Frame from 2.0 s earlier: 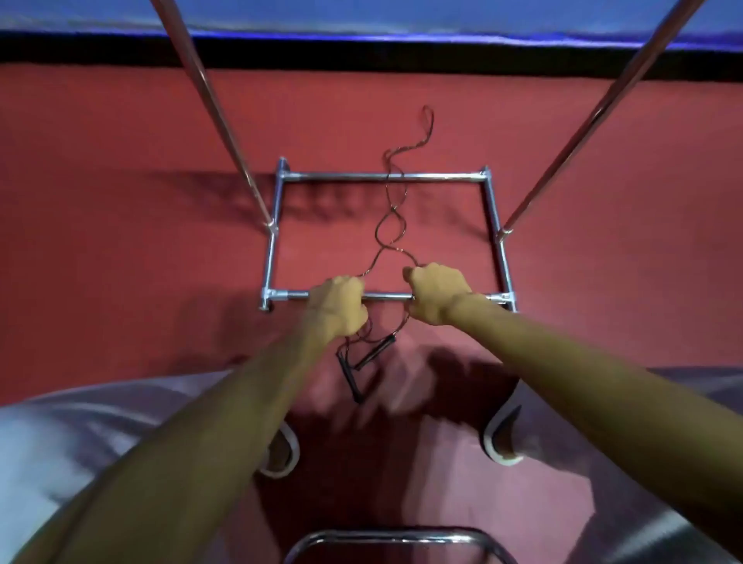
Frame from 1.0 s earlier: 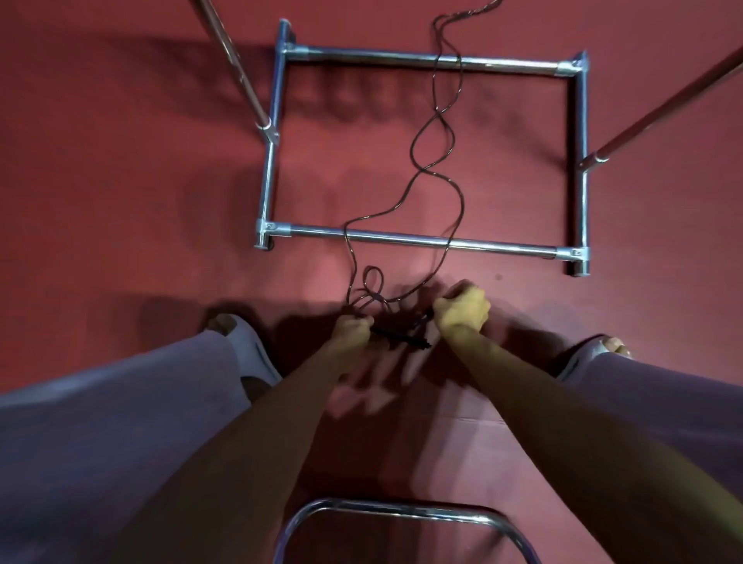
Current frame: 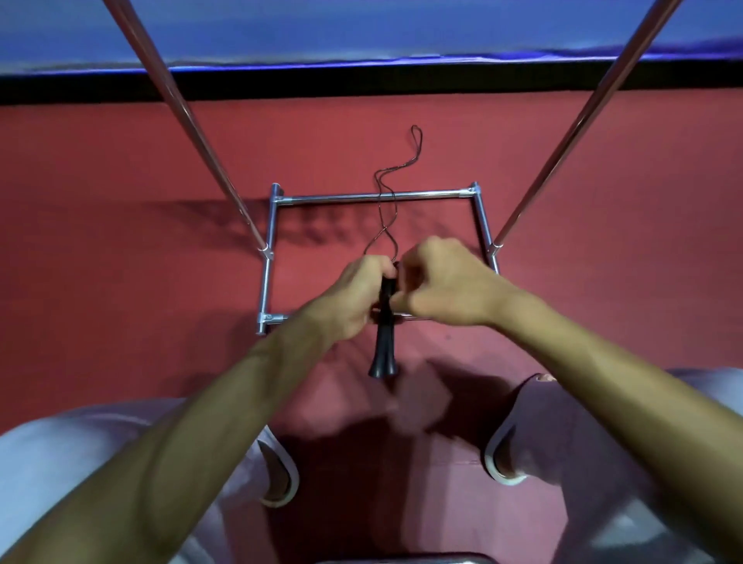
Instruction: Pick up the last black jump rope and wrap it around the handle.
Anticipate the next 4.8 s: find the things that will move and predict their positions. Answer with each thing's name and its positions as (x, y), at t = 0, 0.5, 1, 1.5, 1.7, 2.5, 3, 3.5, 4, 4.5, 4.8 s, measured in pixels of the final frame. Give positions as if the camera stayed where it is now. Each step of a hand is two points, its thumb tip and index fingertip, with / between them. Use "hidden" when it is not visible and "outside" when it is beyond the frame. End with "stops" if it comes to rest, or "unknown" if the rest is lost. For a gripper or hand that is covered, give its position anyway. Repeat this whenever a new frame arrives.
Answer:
black jump rope: (387, 305) (279, 222) (332, 259) (384, 288) (349, 248) (341, 262) (336, 268) (349, 254) (345, 282) (358, 219) (379, 250)
left hand: (393, 275)/(400, 282) (273, 214)/(271, 219) (327, 251)/(335, 230) (420, 301)/(396, 303) (361, 209)/(346, 241) (359, 250)/(343, 263) (354, 259)/(370, 268) (349, 236)/(331, 254) (341, 263)/(323, 276) (330, 189)/(341, 218) (335, 205)/(353, 244)
right hand: (394, 300)/(413, 287) (442, 236)/(461, 244) (428, 279)/(475, 288) (410, 294)/(419, 278) (408, 278)/(428, 278) (438, 203)/(462, 200) (374, 231)/(360, 245) (394, 275)/(402, 291) (416, 268)/(422, 279) (422, 224)/(429, 221) (413, 205)/(445, 227)

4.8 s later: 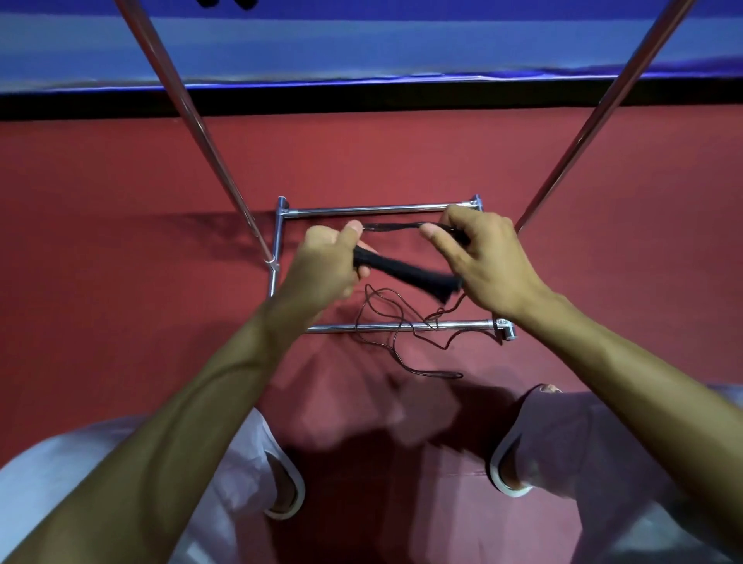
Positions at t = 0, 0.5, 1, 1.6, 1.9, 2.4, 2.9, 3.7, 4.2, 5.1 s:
black jump rope: (397, 270) (371, 301) (356, 232) (403, 319) (444, 294) (409, 227) (361, 236) (353, 236) (386, 297) (415, 288)
left hand: (352, 224)/(368, 262) (390, 235)/(359, 277) (303, 201)/(323, 232) (391, 259)/(365, 280) (427, 247)/(391, 293) (380, 221)/(366, 248) (341, 246)/(341, 262) (317, 239)/(318, 253) (359, 244)/(342, 257) (389, 244)/(362, 287)
right hand: (427, 225)/(459, 246) (455, 202)/(476, 236) (391, 267)/(386, 299) (428, 285)/(434, 283) (460, 248)/(472, 272) (410, 255)/(439, 271) (406, 279)/(415, 278) (412, 270)/(415, 270) (408, 314)/(407, 282) (405, 260)/(416, 276)

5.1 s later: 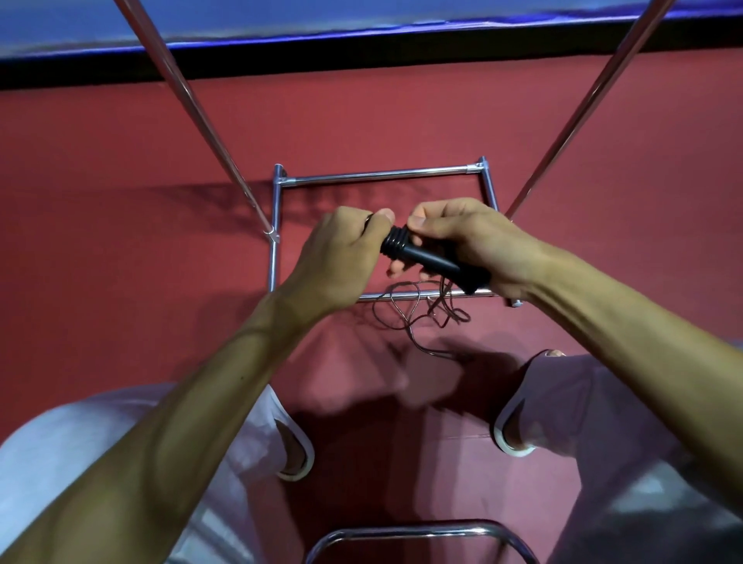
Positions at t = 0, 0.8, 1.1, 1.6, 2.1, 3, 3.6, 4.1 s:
black jump rope: (418, 254) (419, 255) (427, 261) (415, 231) (342, 190) (336, 203) (348, 216) (389, 270)
left hand: (389, 207)/(361, 253) (391, 212)/(374, 261) (401, 219)/(379, 249) (380, 210)/(357, 228) (336, 217)/(314, 217) (314, 218)/(309, 232) (307, 203)/(316, 229) (361, 213)/(341, 233)
right hand: (407, 224)/(418, 240) (409, 208)/(417, 239) (408, 195)/(463, 222) (409, 244)/(428, 246) (408, 220)/(424, 232) (396, 233)/(400, 256) (397, 242)/(407, 244) (422, 281)/(430, 260)

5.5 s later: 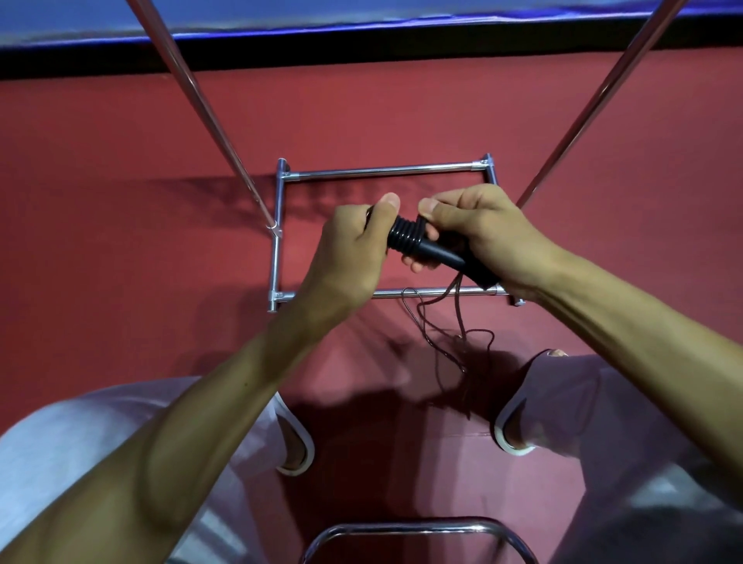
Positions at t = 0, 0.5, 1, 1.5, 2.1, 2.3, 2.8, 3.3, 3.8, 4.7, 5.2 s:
black jump rope: (423, 244) (422, 214) (349, 205) (345, 194) (340, 198) (340, 203) (397, 252) (406, 275) (427, 261) (438, 259) (438, 252)
left hand: (393, 195)/(384, 250) (382, 197)/(354, 219) (340, 247)/(318, 237) (330, 225)/(315, 215) (322, 225)/(310, 219) (321, 233)/(312, 229) (362, 201)/(358, 243) (381, 223)/(362, 248) (396, 222)/(369, 258) (399, 218)/(381, 270) (391, 207)/(383, 249)
right hand: (420, 207)/(434, 238) (433, 204)/(466, 227) (385, 248)/(407, 258) (431, 212)/(418, 238) (415, 224)/(415, 256) (406, 230)/(420, 260) (418, 259)/(422, 244) (425, 252)/(444, 263) (427, 231)/(455, 250) (421, 225)/(443, 264) (419, 219)/(448, 258)

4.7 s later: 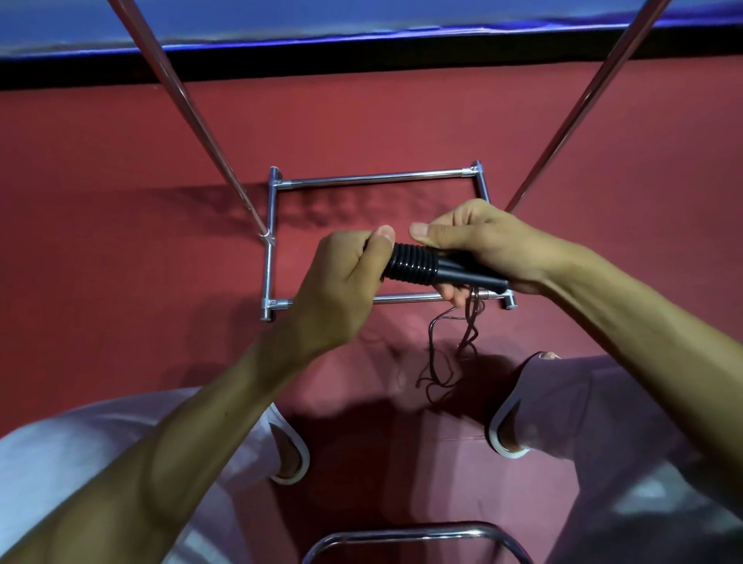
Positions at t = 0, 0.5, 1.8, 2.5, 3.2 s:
black jump rope: (427, 266) (427, 259) (329, 213) (380, 271) (404, 260)
left hand: (389, 227)/(371, 277) (381, 216)/(373, 257) (305, 236)/(305, 243) (343, 211)/(326, 235) (370, 222)/(352, 254)
right hand: (410, 233)/(433, 271) (408, 227)/(437, 265) (387, 248)/(391, 281) (422, 273)/(419, 265) (417, 237)/(415, 264)

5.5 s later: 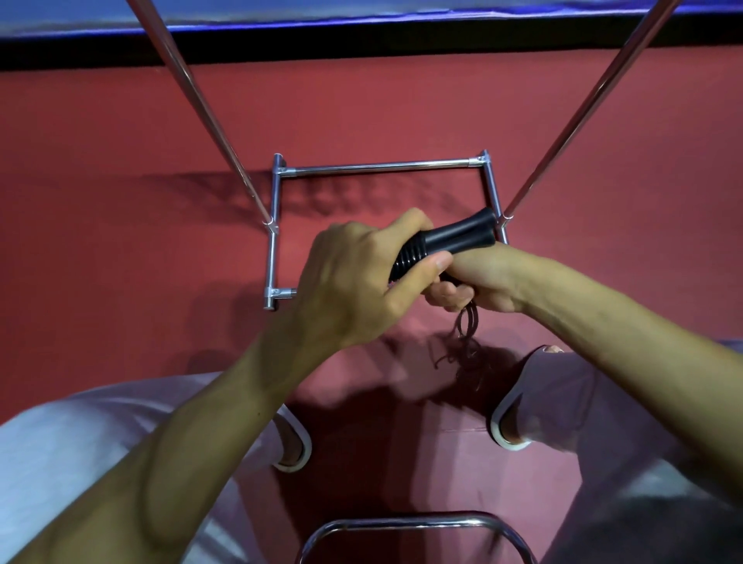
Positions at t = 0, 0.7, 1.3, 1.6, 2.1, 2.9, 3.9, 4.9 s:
black jump rope: (423, 247) (353, 201) (352, 209) (383, 225) (411, 271) (427, 275) (381, 202) (352, 208)
left hand: (445, 249)/(427, 241) (357, 162)/(373, 215) (355, 177)/(340, 217) (392, 204)/(370, 246) (444, 277)/(396, 272) (444, 266)/(403, 315) (391, 184)/(379, 215) (356, 171)/(342, 215)
right hand: (425, 272)/(427, 281) (445, 215)/(431, 237) (430, 228)/(443, 254) (444, 214)/(452, 238) (425, 243)/(432, 254) (440, 217)/(448, 225) (403, 226)/(430, 252) (436, 229)/(423, 240)

